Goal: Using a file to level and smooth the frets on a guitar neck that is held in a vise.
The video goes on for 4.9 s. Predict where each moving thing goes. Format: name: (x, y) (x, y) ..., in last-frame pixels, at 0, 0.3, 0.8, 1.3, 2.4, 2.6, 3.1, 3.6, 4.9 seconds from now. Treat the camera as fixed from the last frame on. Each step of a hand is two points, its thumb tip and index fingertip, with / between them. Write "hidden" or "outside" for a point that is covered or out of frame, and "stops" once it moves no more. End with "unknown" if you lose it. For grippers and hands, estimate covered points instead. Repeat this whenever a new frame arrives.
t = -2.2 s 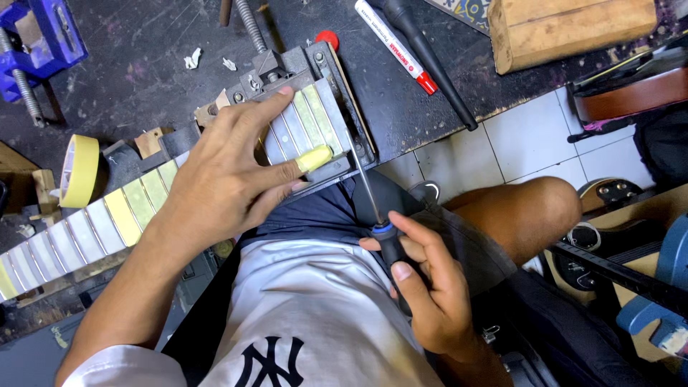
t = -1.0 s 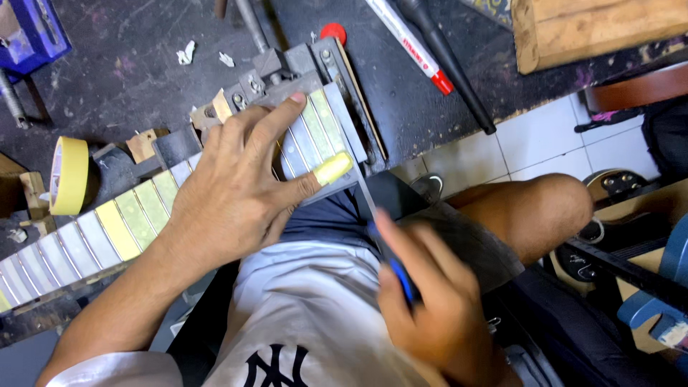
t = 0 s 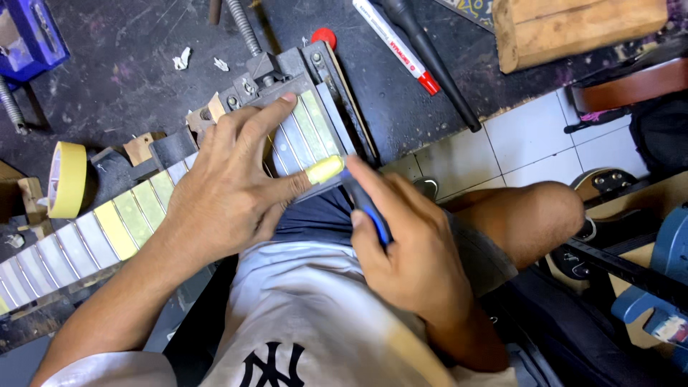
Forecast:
metal file with black and blue handle: (346, 170) (381, 190) (372, 234) (365, 214) (355, 182) (370, 215) (377, 183) (371, 217) (365, 205)
left hand: (292, 181)/(336, 163) (289, 182)/(328, 168) (290, 179)/(331, 159) (294, 178)/(336, 152) (295, 180)/(339, 161) (292, 175)/(337, 152) (289, 179)/(336, 160) (287, 172)/(336, 162) (314, 176)/(312, 164)
right hand: (365, 217)/(351, 165) (402, 250)/(392, 187) (388, 281)/(383, 236) (384, 262)/(377, 220) (378, 241)/(374, 192) (387, 263)/(383, 212) (396, 237)/(391, 188) (386, 263)/(383, 217) (377, 252)/(376, 211)

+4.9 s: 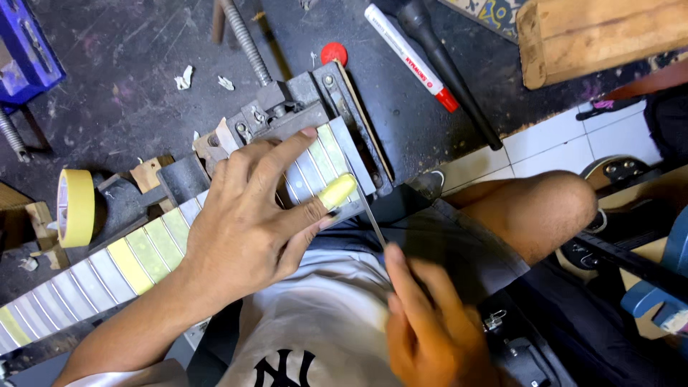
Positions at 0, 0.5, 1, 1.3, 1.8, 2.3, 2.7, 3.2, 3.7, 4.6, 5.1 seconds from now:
metal file with black and blue handle: (383, 243) (394, 264) (394, 267) (377, 230) (379, 231) (383, 227) (395, 275) (381, 246) (395, 273) (389, 261) (382, 243)
left hand: (329, 215)/(327, 200) (327, 215)/(318, 217) (321, 213)/(341, 197) (316, 216)/(340, 205) (326, 216)/(339, 195) (323, 217)/(333, 209) (313, 215)/(350, 199) (310, 212)/(357, 193) (311, 217)/(345, 199) (326, 217)/(333, 176) (326, 219)/(328, 177)
right hand: (397, 293)/(395, 251) (412, 309)/(415, 265) (408, 306)/(410, 273) (402, 283)/(397, 234) (403, 287)/(398, 238) (405, 281)/(399, 228) (413, 314)/(411, 278) (400, 300)/(396, 263) (411, 319)/(411, 279) (407, 309)/(408, 261) (402, 295)/(402, 241)

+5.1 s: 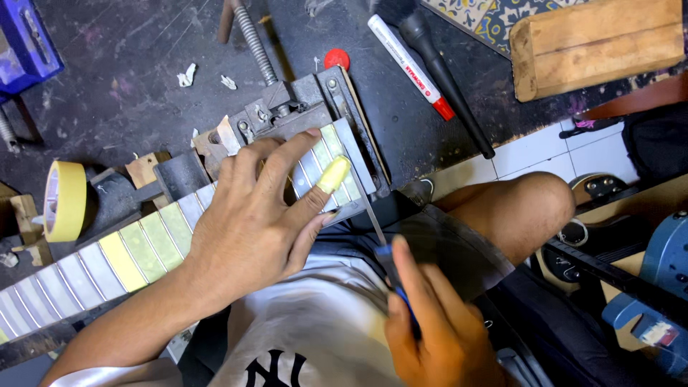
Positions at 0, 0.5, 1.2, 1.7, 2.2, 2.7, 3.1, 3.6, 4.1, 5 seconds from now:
metal file with black and blue handle: (382, 239) (390, 251) (374, 217) (384, 220) (388, 251) (397, 270) (420, 239) (386, 260) (392, 267) (385, 251)
left hand: (326, 215)/(330, 173) (318, 207)/(339, 199) (317, 210)/(316, 222) (328, 215)/(317, 225) (322, 221)/(313, 225) (302, 214)/(325, 218) (332, 217)/(338, 171) (329, 226)/(320, 226) (318, 221)/(326, 214) (334, 213)/(322, 204)
right hand: (400, 290)/(401, 237) (409, 300)/(408, 242) (395, 276)/(395, 217) (402, 275)/(404, 217) (415, 307)/(407, 256) (419, 314)/(410, 261) (437, 299)/(435, 243) (408, 317)/(406, 266) (408, 321)/(406, 264) (401, 302)/(399, 254)

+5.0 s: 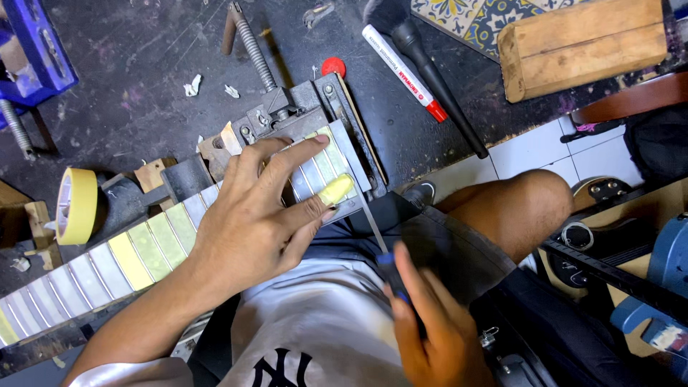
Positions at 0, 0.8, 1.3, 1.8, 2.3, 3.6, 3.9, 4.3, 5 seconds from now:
metal file with black and blue handle: (383, 247) (365, 208) (382, 252) (385, 254) (382, 244) (364, 209) (359, 199) (380, 248) (384, 257)
left hand: (333, 211)/(322, 203) (330, 217)/(321, 212) (328, 220)/(320, 209) (323, 217)/(335, 200) (315, 215)/(352, 196) (319, 207)/(343, 186) (324, 209)/(339, 189) (318, 210)/(347, 189) (319, 213)/(344, 198)
right hand: (399, 296)/(397, 249) (385, 266)/(384, 215) (392, 300)/(390, 267) (394, 309)/(392, 275) (389, 294)/(386, 254) (376, 265)/(376, 219) (371, 262)/(371, 213) (390, 300)/(390, 261) (399, 309)/(397, 271)

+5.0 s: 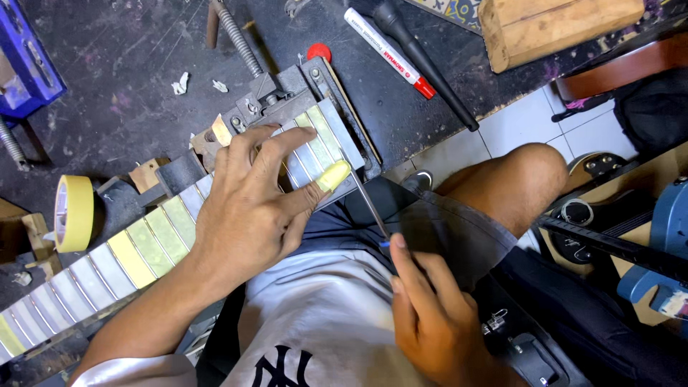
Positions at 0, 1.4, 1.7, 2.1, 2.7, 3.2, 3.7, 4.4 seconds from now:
metal file with black and blue handle: (384, 232) (367, 195) (377, 224) (357, 190) (371, 210) (379, 228) (381, 234) (356, 176)
left hand: (315, 195)/(339, 177) (313, 188)/(351, 158) (323, 192)/(339, 172) (327, 191)/(317, 166) (317, 193)/(344, 169) (329, 192)/(325, 160) (325, 192)/(336, 170) (331, 192)/(325, 162)
right hand: (403, 283)/(398, 245) (387, 247)/(380, 208) (392, 280)/(378, 244) (375, 254)/(362, 210) (391, 262)/(371, 221) (401, 280)/(380, 237) (396, 285)/(379, 242) (375, 233)/(354, 193)

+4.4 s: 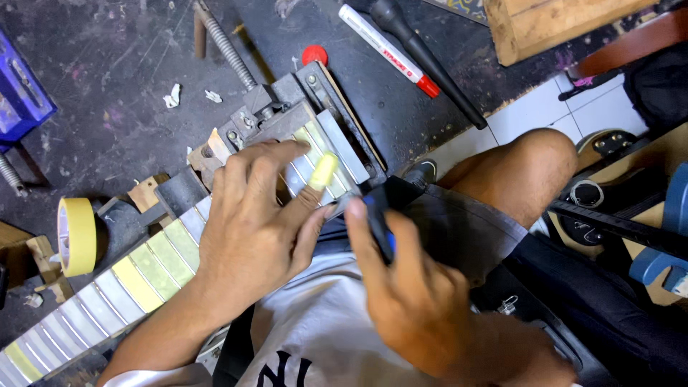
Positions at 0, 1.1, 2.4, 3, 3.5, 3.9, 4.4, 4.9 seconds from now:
metal file with black and blue handle: (360, 193) (357, 188) (368, 203) (407, 241) (390, 243) (397, 253) (393, 249) (394, 248)
left hand: (335, 211)/(327, 180) (334, 208)/(322, 184) (334, 207)/(343, 184) (328, 217)/(336, 216) (330, 215)/(337, 207) (324, 210)/(326, 214) (323, 213)/(322, 213) (319, 211)/(341, 185)
right hand: (383, 252)/(359, 212) (381, 246)/(362, 198) (400, 256)/(375, 215) (435, 287)/(435, 238) (405, 288)/(401, 257) (411, 291)/(406, 261) (405, 288)/(405, 250) (406, 282)/(406, 247)

